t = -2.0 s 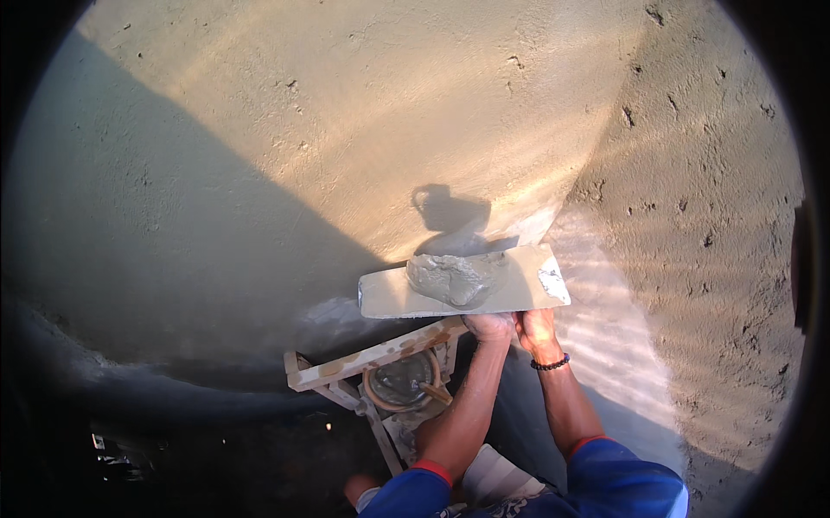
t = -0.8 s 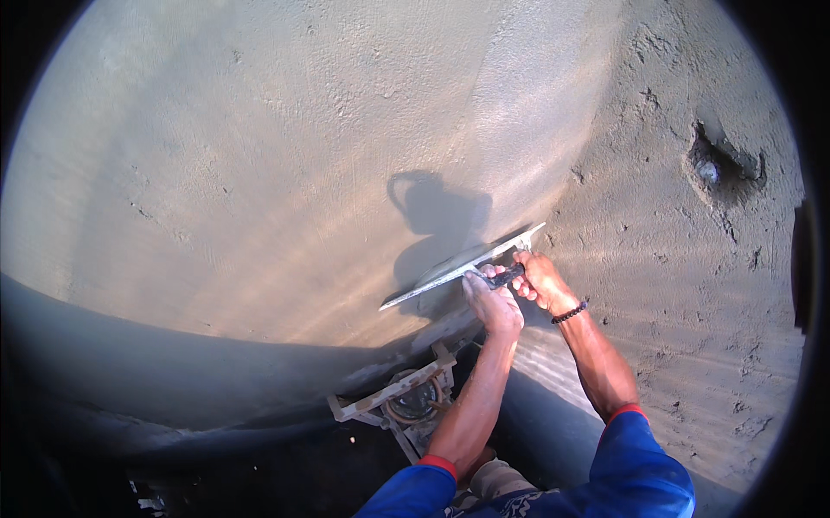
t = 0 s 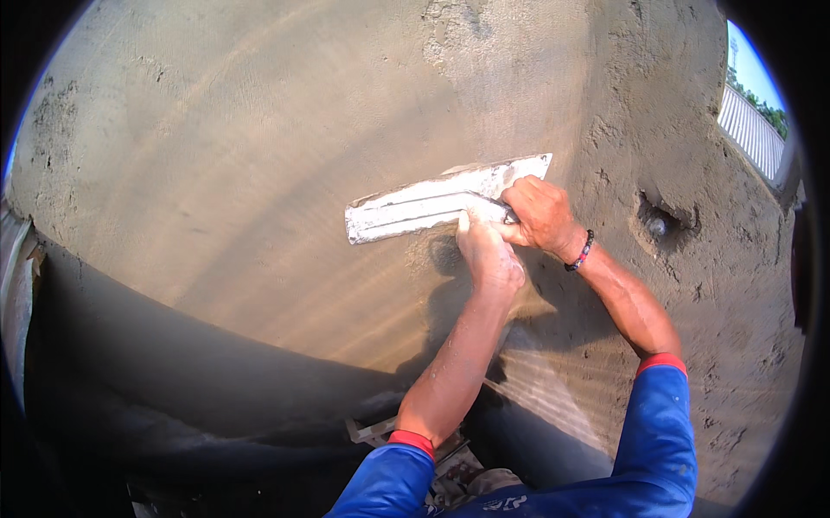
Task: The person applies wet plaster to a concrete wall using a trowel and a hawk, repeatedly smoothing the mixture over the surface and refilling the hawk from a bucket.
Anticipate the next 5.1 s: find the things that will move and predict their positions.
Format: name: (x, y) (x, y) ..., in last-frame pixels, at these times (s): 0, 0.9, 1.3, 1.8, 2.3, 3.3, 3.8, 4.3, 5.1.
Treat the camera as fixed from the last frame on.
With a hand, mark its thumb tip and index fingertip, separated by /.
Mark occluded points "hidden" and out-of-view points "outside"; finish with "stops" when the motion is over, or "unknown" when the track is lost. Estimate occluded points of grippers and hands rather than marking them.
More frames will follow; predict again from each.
long rectangular steel plastering trowel: (449, 199) (433, 7) (523, 53) (511, 339) (442, 351) (405, 22) outside outside outside
left hand: (468, 202)/(481, 192) (363, 285)/(366, 268) (298, 385)/(301, 376) (345, 438)/(349, 433) (346, 505)/(350, 503) (320, 469)/(324, 464) (326, 456)/(331, 452) (346, 447)/(348, 443) (361, 434)/(366, 431)
right hand: (492, 228)/(509, 202) (490, 29)/(524, 37) (545, 79)/(557, 95) (520, 347)/(510, 354) (458, 355)/(443, 363) (464, 35)/(412, 48) outside outside outside

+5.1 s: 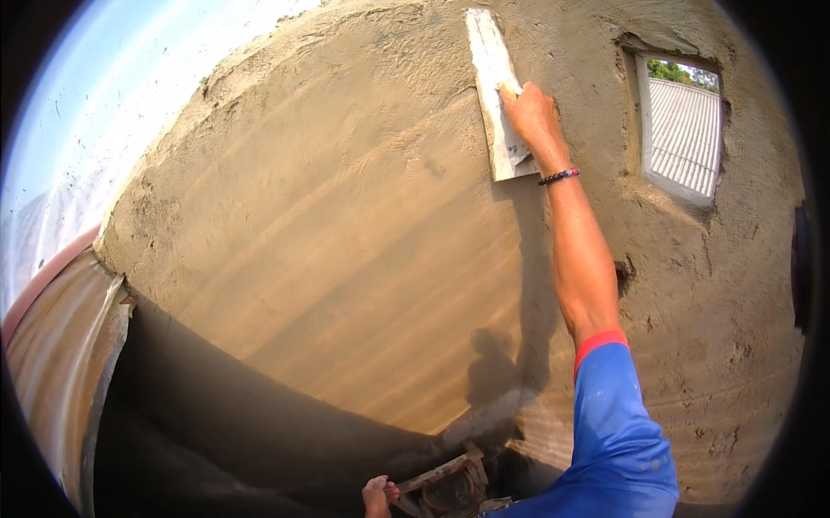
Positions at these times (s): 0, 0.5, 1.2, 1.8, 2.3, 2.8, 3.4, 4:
long rectangular steel plastering trowel: (499, 93) (515, 238) (361, 115) (482, 71) (302, 204) (487, 100) (487, 120) (369, 228)
left hand: (381, 479)/(387, 478) (400, 471)/(406, 470) (377, 476)/(382, 475) (385, 499)/(391, 498) (376, 482)/(381, 481) (377, 504)/(383, 504) (398, 471)/(404, 471) (389, 476)/(395, 476)
right hand: (499, 91)/(520, 102) (526, 232)/(537, 241) (378, 121)/(404, 120) (500, 66)/(506, 92) (332, 205)/(357, 192) (499, 104)/(508, 130) (499, 130)/(510, 151) (406, 237)/(427, 225)

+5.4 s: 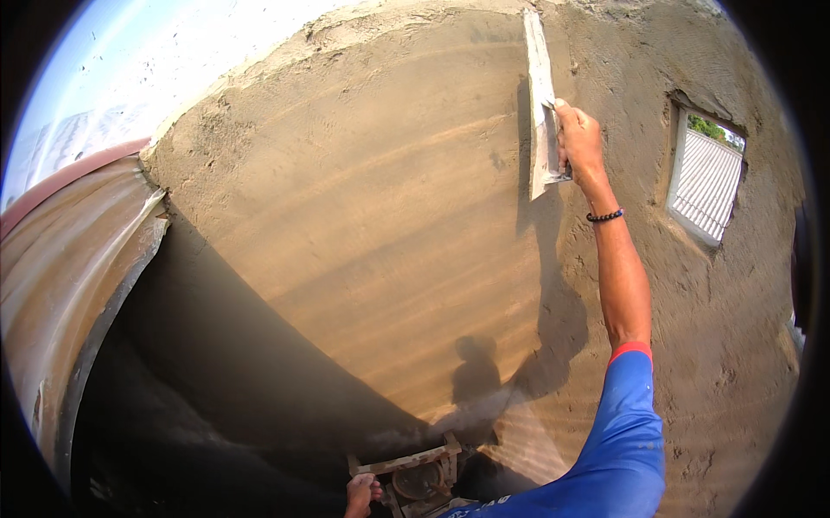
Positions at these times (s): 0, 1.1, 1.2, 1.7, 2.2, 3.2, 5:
long rectangular steel plastering trowel: (542, 102) (505, 96) (528, 85) (422, 349) (500, 179) (357, 262) (464, 410)
left hand: (371, 475)/(376, 475) (367, 502)/(371, 503) (364, 498)/(369, 499) (373, 486)/(377, 486) (378, 503)/(383, 503) (390, 506)/(395, 506) outside
right hand: (557, 108)/(561, 129) (512, 94)/(524, 103) (524, 71)/(530, 79) (428, 364)/(439, 353) (504, 188)/(515, 187) (381, 270)/(397, 255) (477, 413)/(467, 418)

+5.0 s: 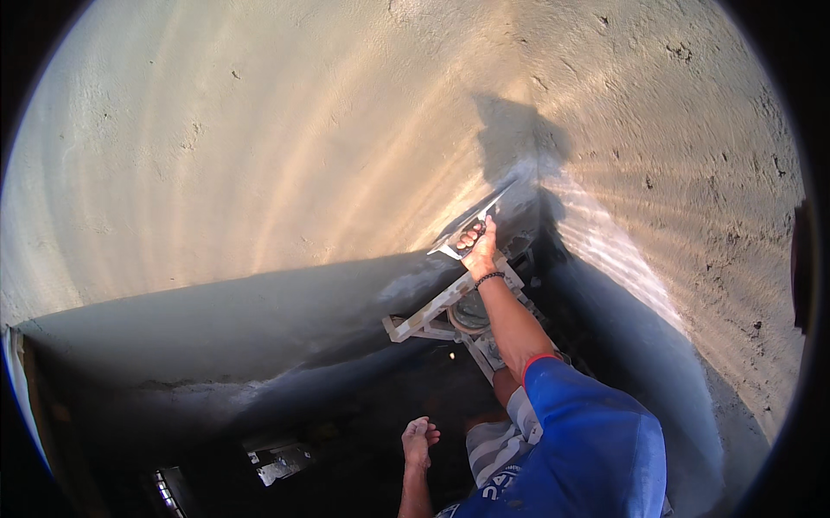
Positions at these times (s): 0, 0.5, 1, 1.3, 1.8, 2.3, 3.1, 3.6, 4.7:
long rectangular steel plastering trowel: (472, 218) (199, 71) hidden (221, 131) (87, 86) (335, 237) (276, 120) (471, 246) (481, 383)
left hand: (423, 421)/(428, 419) (404, 407)/(411, 404) (418, 389)/(426, 386) (428, 395)/(435, 394) (434, 396)/(441, 394) (451, 392)/(457, 389) (457, 393)/(463, 390) (456, 376)/(462, 374) (474, 390)/(484, 389)
right hand: (494, 215)/(482, 228) (200, 118)/(229, 125) outside (264, 149)/(276, 117) (114, 128)/(117, 76) (353, 245)/(356, 228) (327, 143)/(338, 120) (475, 258)/(479, 248) (497, 313)/(501, 305)

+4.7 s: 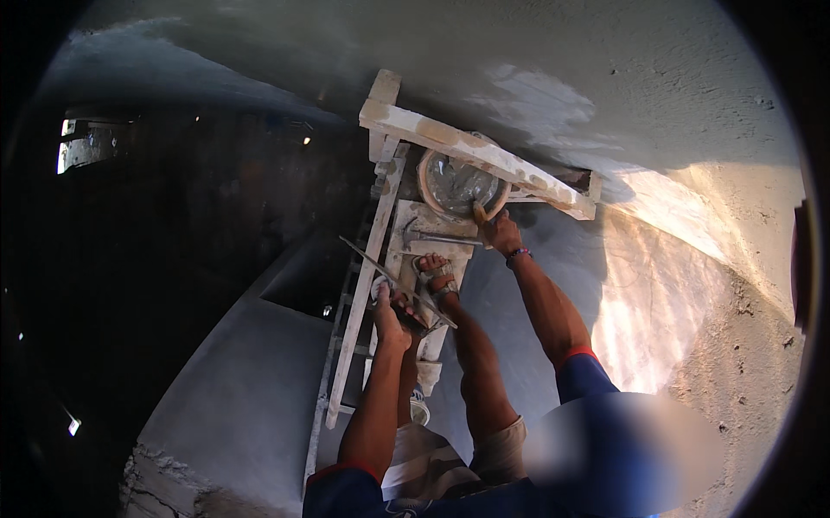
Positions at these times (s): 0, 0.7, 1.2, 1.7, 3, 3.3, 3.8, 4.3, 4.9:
long rectangular steel plastering trowel: (397, 284) (417, 251) (413, 241) (424, 220) (440, 225) (426, 240) (517, 281) (670, 332) (665, 325)
small wooden-handled scoop trowel: (476, 207) (503, 184) (475, 191) (474, 202) (501, 234) (482, 212) hidden hidden hidden
left hand: (379, 284)/(393, 296) (409, 254)/(422, 260) (398, 229)/(417, 237) (411, 212)/(426, 215) (428, 233)/(442, 230) (413, 243)/(427, 240) (495, 273)/(510, 272) (690, 328)/(685, 317) (688, 319)/(682, 315)
right hand: (481, 219)/(488, 214) (507, 208)/(511, 196) (481, 205)/(486, 202) (477, 229)/(473, 219) (495, 292)/(501, 269) (488, 248)/(485, 233) (531, 333)/(521, 316) (618, 392)/(623, 358) (636, 346)/(643, 324)

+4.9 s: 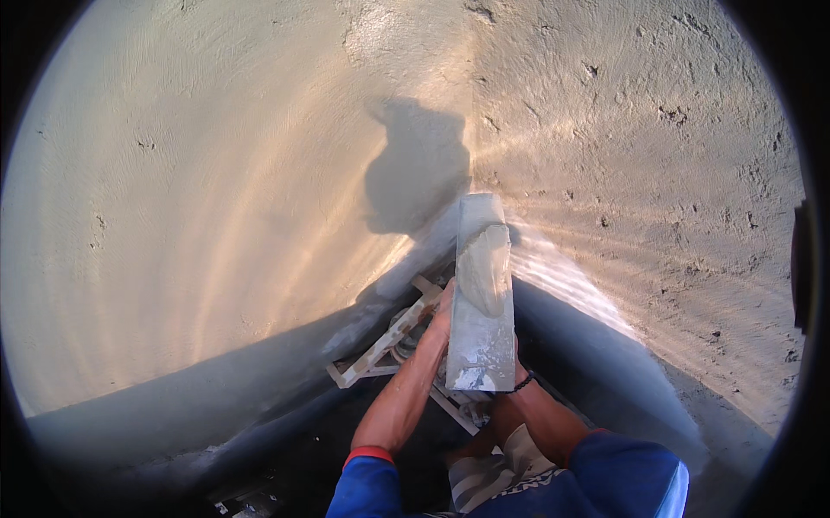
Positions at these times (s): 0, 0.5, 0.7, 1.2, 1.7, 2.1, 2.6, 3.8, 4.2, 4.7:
long rectangular steel plastering trowel: (482, 293) (441, 253) (434, 252) (439, 244) (423, 227) (384, 189) (94, 158) (382, 189) (269, 82) hidden
left hand: (473, 279)/(483, 271) (383, 380)/(394, 377) (385, 414)/(393, 411) (386, 417)/(392, 415) (383, 415)/(389, 412) (376, 429)/(382, 424) (373, 445)/(378, 438) (376, 459)/(381, 454) stops
right hand: (496, 318)/(474, 313) (438, 267)/(436, 258) (440, 257)/(432, 249) (452, 251)/(435, 240) (439, 241)/(422, 236) (409, 207)/(393, 200) (115, 248)/(151, 177) (413, 191)/(387, 195) (310, 62)/(279, 89) unknown

